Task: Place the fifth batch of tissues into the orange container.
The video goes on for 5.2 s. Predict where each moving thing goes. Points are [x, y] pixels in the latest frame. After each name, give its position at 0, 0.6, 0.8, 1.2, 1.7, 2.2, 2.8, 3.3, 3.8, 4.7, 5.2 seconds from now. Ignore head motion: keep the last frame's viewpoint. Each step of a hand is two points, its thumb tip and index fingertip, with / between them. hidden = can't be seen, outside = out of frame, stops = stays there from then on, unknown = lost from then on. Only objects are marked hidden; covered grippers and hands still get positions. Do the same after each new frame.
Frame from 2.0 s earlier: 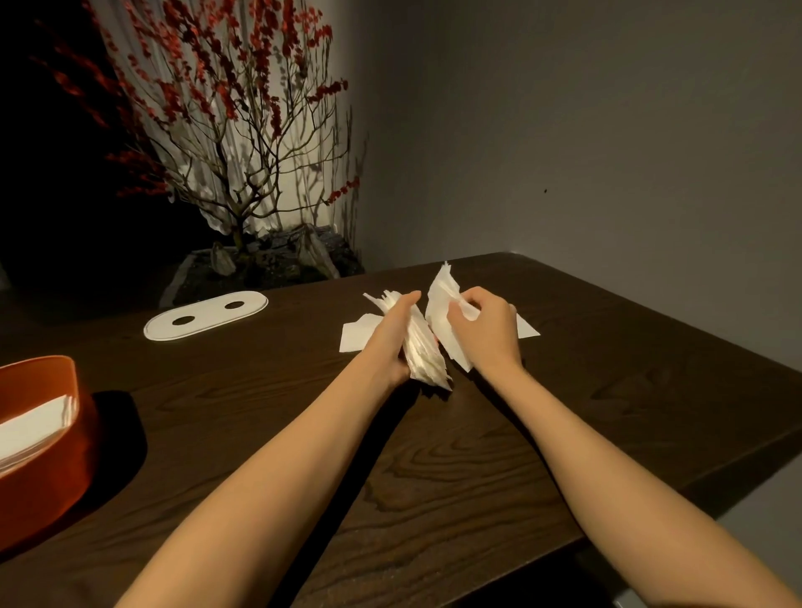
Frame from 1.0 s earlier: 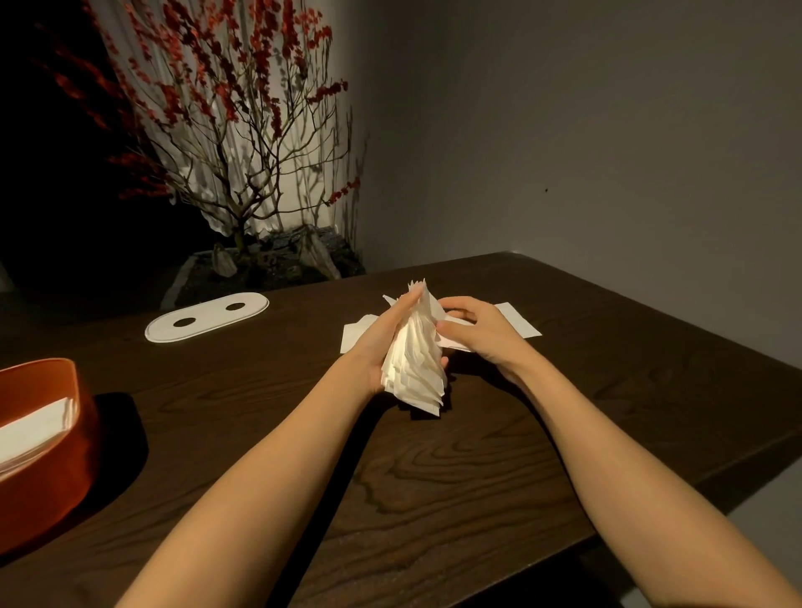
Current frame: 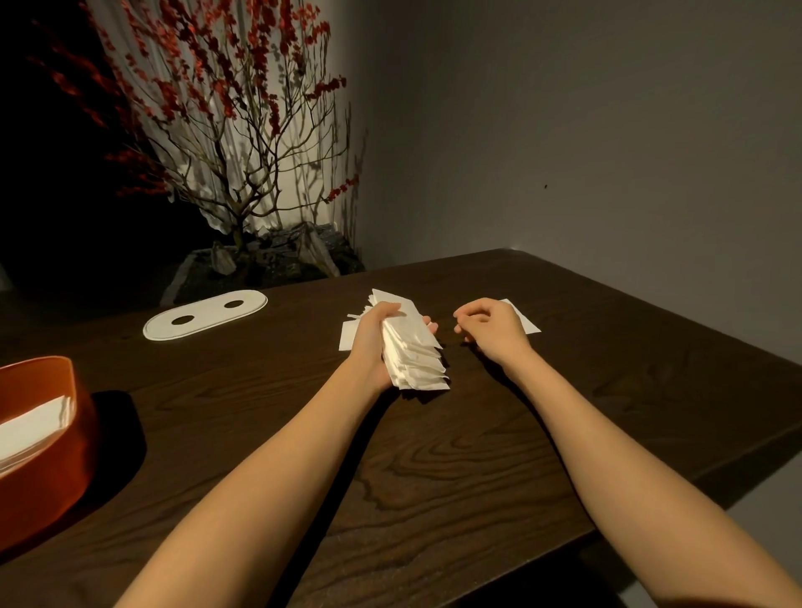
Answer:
stack of white tissues: [410, 345] [398, 340] [386, 341] [360, 343] [341, 345] [346, 345] [355, 346] [372, 332] [376, 334] [347, 343] [365, 333]
folded white tissue: [518, 318] [486, 317] [474, 309] [396, 322] [377, 328] [382, 326] [389, 309] [366, 293] [368, 288] [397, 305] [380, 281]
folded white tissue: [351, 333] [351, 333] [351, 333] [351, 333] [374, 343] [386, 332] hidden hidden hidden hidden hidden
left hand: [410, 308]/[423, 319] [404, 298]/[413, 312] [391, 299]/[402, 313] [363, 301]/[372, 317] [341, 306]/[349, 319] [346, 307]/[356, 320] [356, 307]/[356, 320] [369, 285]/[353, 310] [379, 301]/[357, 314] [334, 306]/[345, 315] [374, 289]/[344, 278]
right hand: [462, 313]/[454, 313] [493, 326]/[497, 314] [480, 314]/[482, 307] [400, 320]/[396, 319] [390, 352]/[385, 317] [412, 331]/[404, 307] [392, 307]/[414, 307] [356, 301]/[365, 309] [366, 293]/[385, 302] [409, 291]/[421, 292] [385, 293]/[399, 300]

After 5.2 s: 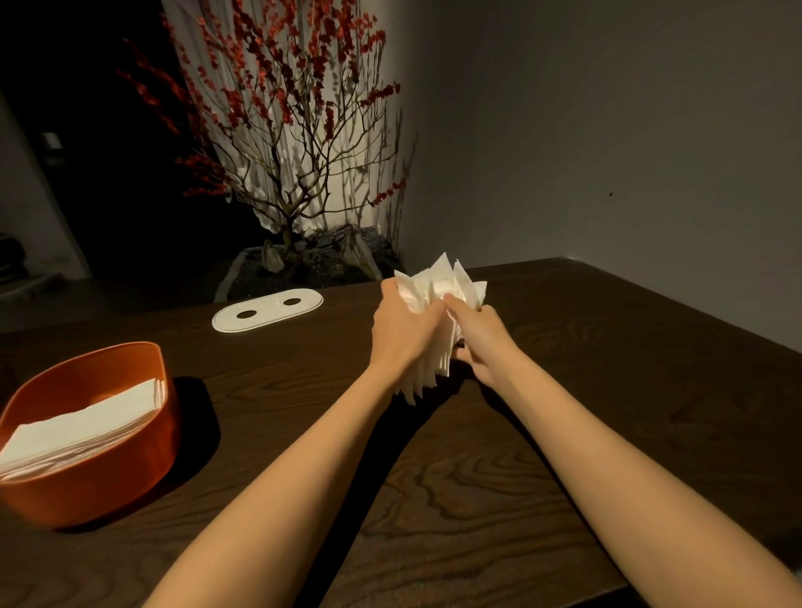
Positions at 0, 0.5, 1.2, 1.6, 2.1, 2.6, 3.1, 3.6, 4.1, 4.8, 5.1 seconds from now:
stack of white tissues: [424, 338] [425, 341] [407, 336] [421, 339] [404, 337] [411, 338] [443, 323] [422, 328] [404, 328] [427, 344] [432, 342]
folded white tissue: [451, 288] [460, 296] [456, 322] [463, 310] [449, 324] [442, 317] hidden hidden hidden hidden hidden
left hand: [436, 295]/[405, 283] [460, 339]/[412, 283] [427, 315]/[393, 294] [453, 336]/[408, 287] [424, 312]/[401, 318] [426, 305]/[413, 318] [472, 341]/[444, 263] [450, 315]/[405, 267] [408, 297]/[412, 299] [428, 354]/[372, 299] [429, 342]/[390, 303]
right hand: [445, 300]/[456, 307] [447, 295]/[437, 305] [454, 309]/[466, 311] [450, 300]/[444, 307] [451, 303]/[453, 310] [429, 309]/[420, 320] [452, 311]/[435, 313] [474, 279]/[427, 316] [418, 333]/[411, 333] [453, 300]/[465, 284] [467, 299]/[461, 293]

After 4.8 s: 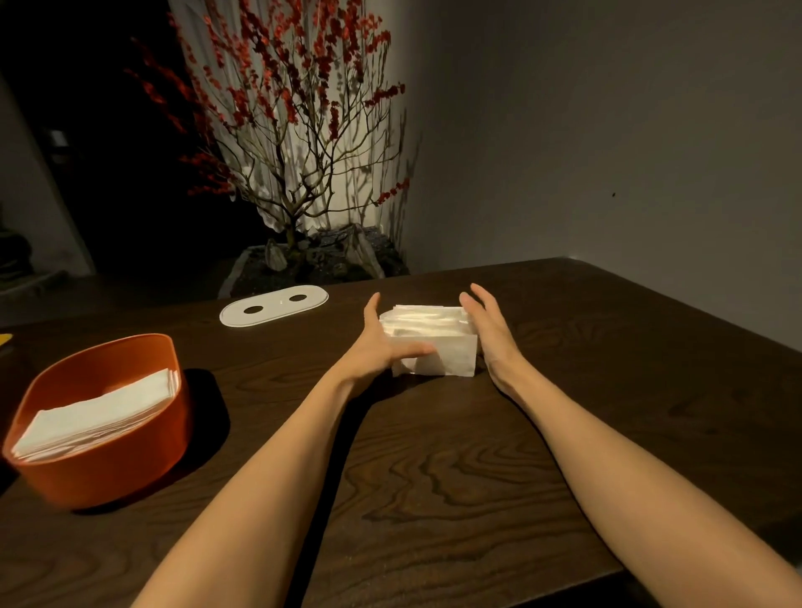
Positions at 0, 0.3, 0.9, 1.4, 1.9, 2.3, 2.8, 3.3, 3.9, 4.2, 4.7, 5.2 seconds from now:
left hand: [432, 348]/[378, 295] [433, 336]/[396, 298] [435, 352]/[379, 298] [442, 351]/[391, 298] [423, 342]/[373, 294] [429, 345]/[391, 309] [424, 354]/[420, 324] [423, 363]/[420, 336] [421, 349]/[394, 317] [419, 354]/[403, 323] [434, 346]/[390, 303] [432, 340]/[388, 303]
right hand: [457, 296]/[469, 281] [471, 295]/[465, 289] [465, 295]/[466, 288] [465, 293]/[459, 290] [431, 353]/[447, 296] [440, 347]/[445, 317] [456, 299]/[440, 313] [439, 324]/[439, 323] [453, 317]/[446, 314] [468, 329]/[450, 314] [458, 314]/[437, 317] [461, 287]/[447, 288]

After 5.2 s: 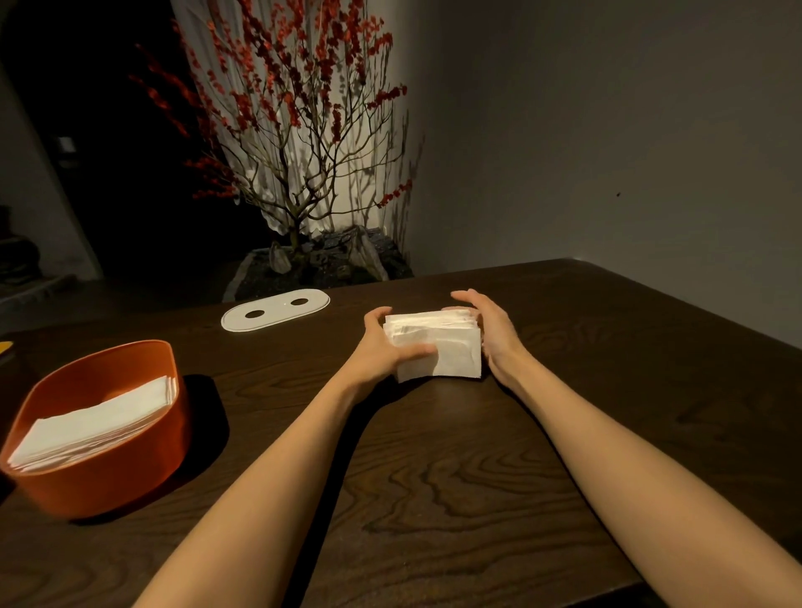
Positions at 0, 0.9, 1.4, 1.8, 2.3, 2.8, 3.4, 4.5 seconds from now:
stack of white tissues: [435, 342] [415, 342] [417, 338] [430, 342] [432, 345] [424, 346] [431, 337] [427, 339]
left hand: [434, 345]/[390, 307] [427, 354]/[392, 309] [426, 359]/[395, 310] [428, 356]/[402, 315] [425, 359]/[416, 318] [419, 357]/[401, 316] [410, 339]/[409, 313] [403, 341]/[400, 332]
right hand: [463, 291]/[449, 292] [424, 330]/[404, 328] [425, 351]/[384, 322] [431, 369]/[445, 282] [439, 361]/[458, 296] [435, 367]/[438, 326] [429, 355]/[440, 315] [432, 357]/[430, 323]

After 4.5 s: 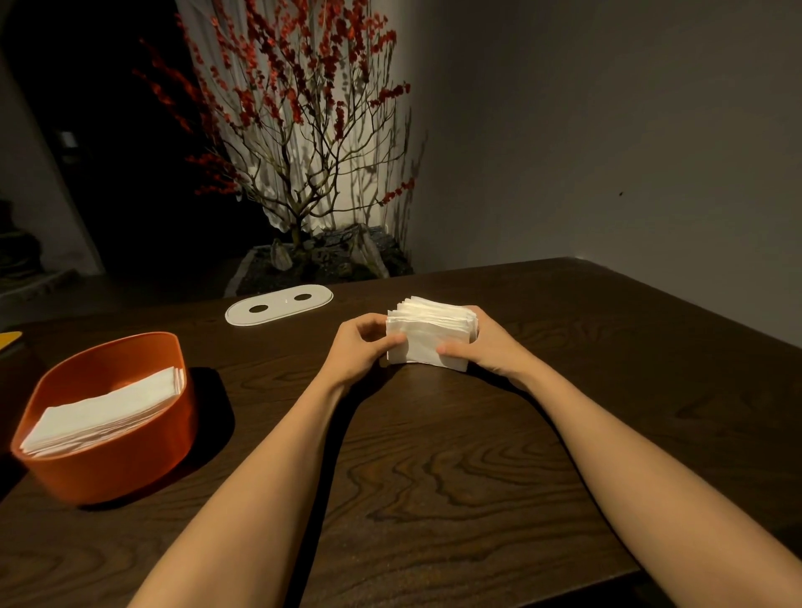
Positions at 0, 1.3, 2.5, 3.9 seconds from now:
stack of white tissues: [430, 333] [433, 342] [434, 342] [322, 327]
left hand: [406, 336]/[403, 327] [423, 359]/[395, 304] [435, 348]/[395, 293] [309, 306]/[300, 319]
right hand: [434, 352]/[433, 319] [441, 358]/[435, 326] [439, 370]/[447, 305] [323, 295]/[347, 314]

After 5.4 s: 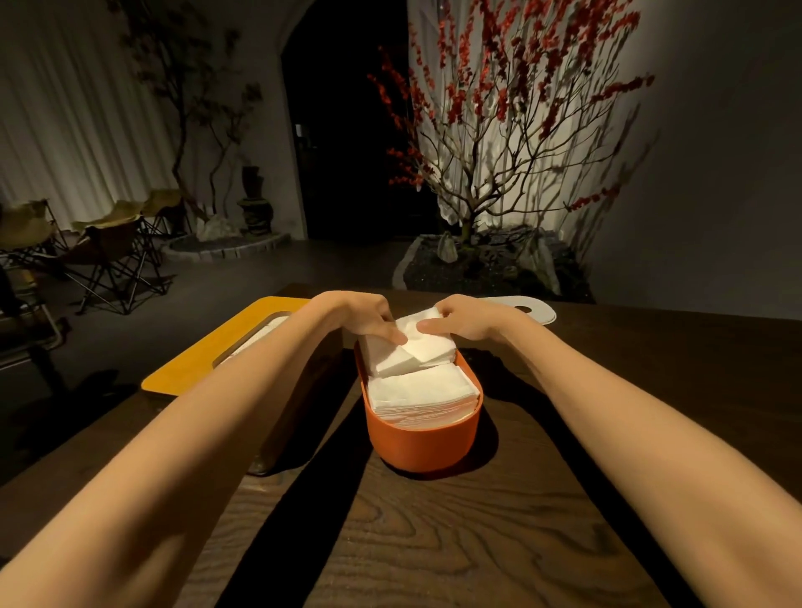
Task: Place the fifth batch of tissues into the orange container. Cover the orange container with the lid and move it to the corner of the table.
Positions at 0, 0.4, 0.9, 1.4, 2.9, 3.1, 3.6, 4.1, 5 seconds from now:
stack of white tissues: [409, 343] [410, 358] [409, 365] [419, 359] [419, 359] [419, 359] [419, 359] [419, 359] hidden
white oval lid with two holes: [511, 310] [511, 310] [511, 310] [495, 316] [499, 301] [487, 291] [462, 294] [433, 314] [416, 352]
left hand: [411, 333]/[393, 329] [412, 355]/[398, 345] [395, 365]/[393, 357] [453, 310]/[450, 305] [498, 293]/[477, 310] [488, 253]/[484, 283] [459, 297]/[466, 289] [400, 311]/[414, 331] [364, 368]/[352, 358]
right hand: [415, 323]/[440, 334] [411, 343]/[412, 335] [423, 360]/[416, 344] [465, 307]/[464, 307] [557, 303]/[556, 296] [539, 290]/[544, 284] [530, 309]/[502, 299] [483, 318]/[491, 328] [461, 340]/[467, 350]

